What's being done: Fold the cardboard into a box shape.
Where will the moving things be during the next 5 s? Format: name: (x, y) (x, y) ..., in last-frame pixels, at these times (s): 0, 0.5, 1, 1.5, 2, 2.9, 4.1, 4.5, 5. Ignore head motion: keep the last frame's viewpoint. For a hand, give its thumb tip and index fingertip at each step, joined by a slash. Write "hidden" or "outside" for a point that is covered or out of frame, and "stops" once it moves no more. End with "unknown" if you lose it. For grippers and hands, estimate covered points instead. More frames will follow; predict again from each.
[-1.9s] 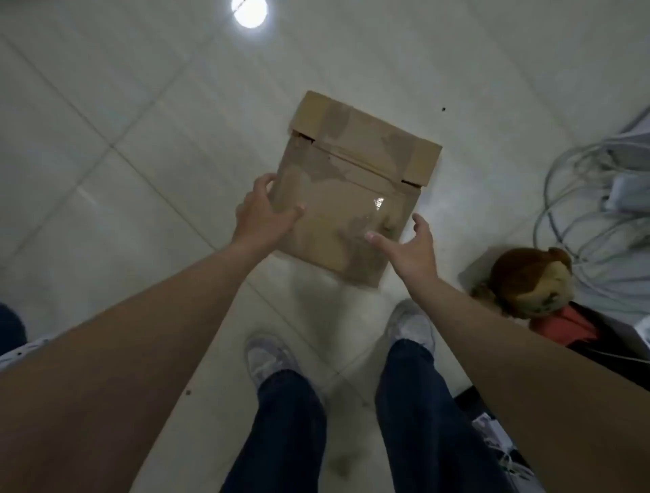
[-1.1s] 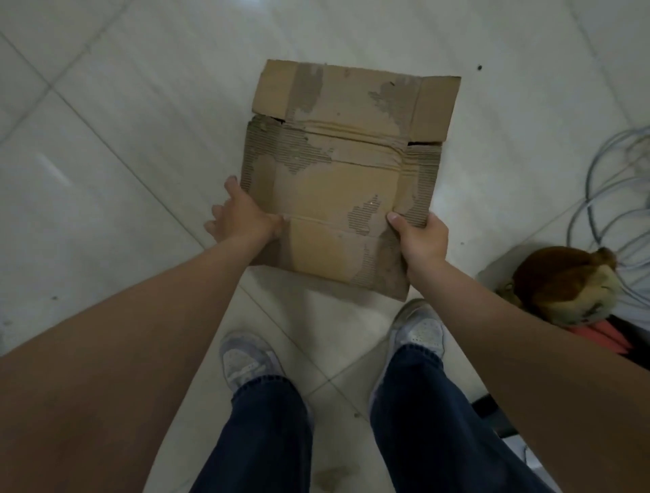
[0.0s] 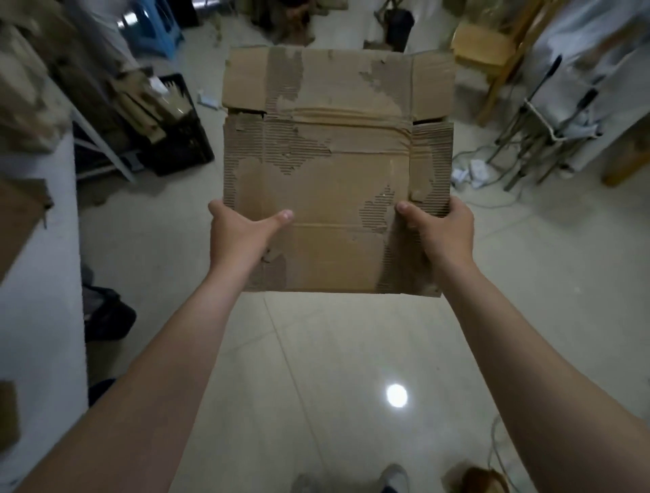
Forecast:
small brown cardboard box: (338, 173) outside outside outside outside outside outside outside outside
left hand: (290, 206)/(230, 197) outside outside outside outside outside outside outside outside
right hand: (400, 201)/(417, 195) outside/(493, 0) outside outside outside outside outside outside outside

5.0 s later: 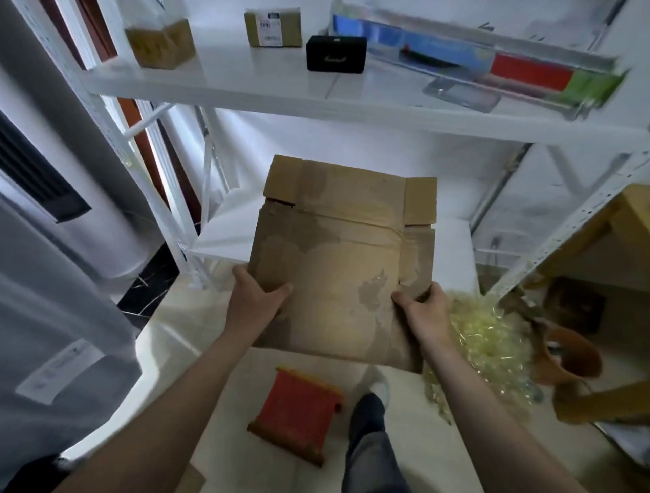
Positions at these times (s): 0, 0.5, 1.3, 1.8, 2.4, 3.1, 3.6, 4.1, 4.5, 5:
small brown cardboard box: (343, 262) (336, 204) (325, 232) (337, 229) (328, 210) (332, 207) (328, 210) (332, 214) stops
left hand: (291, 282)/(255, 268) (303, 218)/(276, 209) (303, 238)/(288, 232) (322, 235)/(321, 225) (328, 219)/(327, 216) (325, 213)/(326, 213) (314, 212)/(315, 209) (311, 212)/(313, 207) (311, 213)/(314, 210) (315, 216)/(317, 211)
right hand: (394, 292)/(410, 284) (373, 222)/(383, 219) (349, 242)/(353, 239) (347, 236)/(351, 232) (322, 227)/(328, 215) (336, 222)/(338, 215) (349, 232)/(349, 206) (347, 219)/(345, 212) (340, 251)/(350, 217) (339, 239)/(351, 208)

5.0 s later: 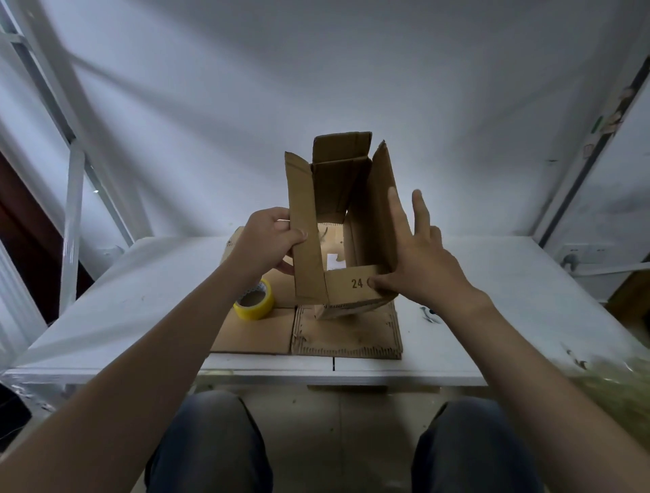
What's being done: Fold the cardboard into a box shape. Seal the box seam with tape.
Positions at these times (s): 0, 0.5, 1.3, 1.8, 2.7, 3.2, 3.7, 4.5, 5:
small brown cardboard box: (342, 226) (355, 236) (343, 237) (350, 249) (339, 258) (336, 255) (323, 245) (278, 218) (231, 207)
yellow tape roll: (253, 299) (253, 299) (253, 299) (253, 299) (253, 299) (253, 299) (253, 299) (247, 294) (167, 226)
left hand: (301, 230)/(303, 220) (317, 244)/(316, 233) (298, 214)/(279, 160) (281, 195)/(318, 181) (290, 199)/(311, 199) (309, 206)/(295, 174) (283, 207)/(271, 191) (243, 309)/(253, 303) (164, 244)/(168, 227)
right hand: (366, 281)/(392, 192) (349, 225)/(361, 146) (378, 196)/(388, 134) (386, 217)/(376, 188) (345, 299)/(349, 239) (337, 273)/(352, 228) (327, 287)/(337, 230) (305, 248)/(301, 213) (265, 228)/(254, 199)

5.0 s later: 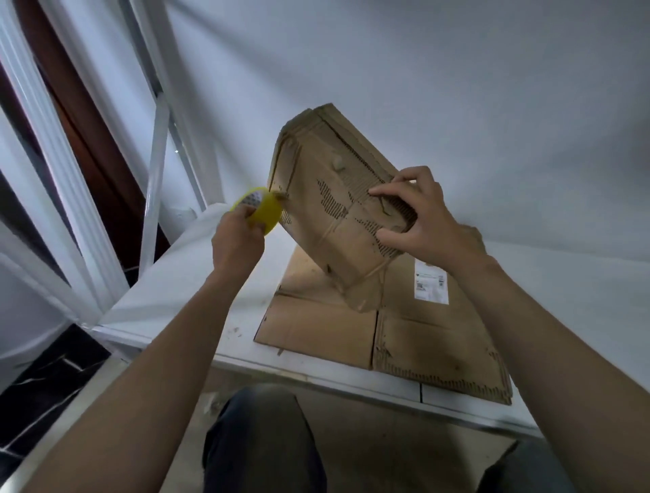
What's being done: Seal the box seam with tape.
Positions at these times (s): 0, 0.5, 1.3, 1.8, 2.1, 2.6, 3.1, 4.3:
small brown cardboard box: (340, 201) (391, 176) (380, 259) (410, 273) (420, 263) (412, 260) (422, 272) (431, 280)
yellow tape roll: (259, 210) (275, 184) (301, 182) (403, 195) (432, 197) (425, 194) (433, 196) (466, 221)
left hand: (251, 229)/(256, 209) (270, 204)/(275, 187) (280, 198)/(278, 173) (370, 217)/(381, 197) (393, 222)/(406, 209) (365, 204)/(364, 170) (377, 225)/(366, 209) (424, 215)/(411, 194)
right hand: (379, 233)/(370, 194) (441, 229)/(432, 182) (443, 295)/(413, 254) (471, 291)/(435, 260) (468, 281)/(446, 250) (409, 223)/(413, 214) (421, 224)/(423, 212) (451, 195)/(453, 225)

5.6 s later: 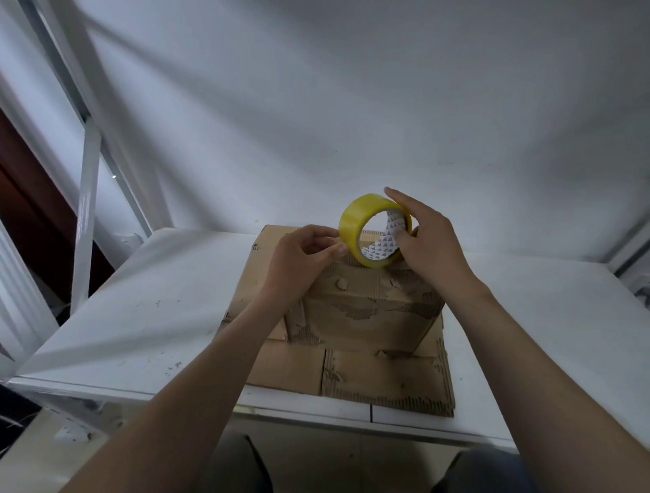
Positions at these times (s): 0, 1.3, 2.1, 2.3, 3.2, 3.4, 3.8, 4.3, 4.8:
small brown cardboard box: (364, 300) (363, 300) (350, 299) (347, 299) (337, 299) (338, 299) (331, 299) (344, 296) (362, 293)
yellow tape roll: (375, 231) (375, 237) (351, 243) (338, 245) (320, 248) (323, 248) (314, 250) (325, 242) (398, 256)
left hand: (345, 247)/(339, 236) (338, 231)/(336, 224) (270, 237)/(258, 235) (248, 245)/(225, 241) (272, 279)/(248, 279) (282, 276)/(265, 282) (303, 282)/(286, 240) (305, 288)/(287, 248) (311, 294)/(291, 248)
right hand: (398, 225)/(389, 186) (391, 243)/(379, 209) (381, 245)/(350, 203) (368, 248)/(327, 204) (346, 254)/(300, 216) (348, 253)/(302, 215) (348, 254)/(295, 210) (348, 241)/(310, 211) (412, 239)/(373, 226)

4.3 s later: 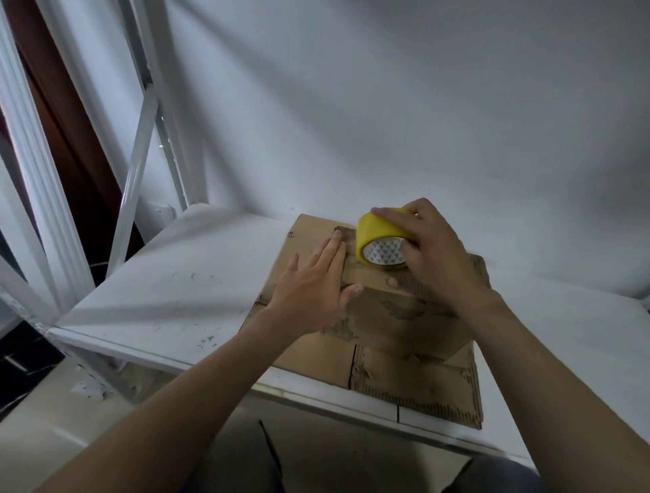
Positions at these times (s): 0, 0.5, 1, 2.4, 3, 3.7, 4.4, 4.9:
small brown cardboard box: (398, 295) (415, 294) (418, 295) (393, 287) (394, 286) (399, 286) (432, 276) (462, 286)
yellow tape roll: (386, 238) (458, 263) (469, 261) (472, 260) (495, 270) (492, 312) (505, 362) (442, 359)
left hand: (360, 281)/(341, 239) (365, 287)/(345, 240) (369, 291)/(349, 240) (388, 285)/(371, 230) (408, 294)/(396, 244) (415, 293)/(395, 242) (466, 332)/(483, 298) (426, 306)/(435, 278)
right hand: (408, 241)/(377, 205) (474, 248)/(436, 229) (494, 268)/(475, 231) (485, 271)/(483, 236) (505, 277)/(499, 242) (505, 323)/(486, 291) (484, 277)/(463, 266) (477, 302)/(476, 270)

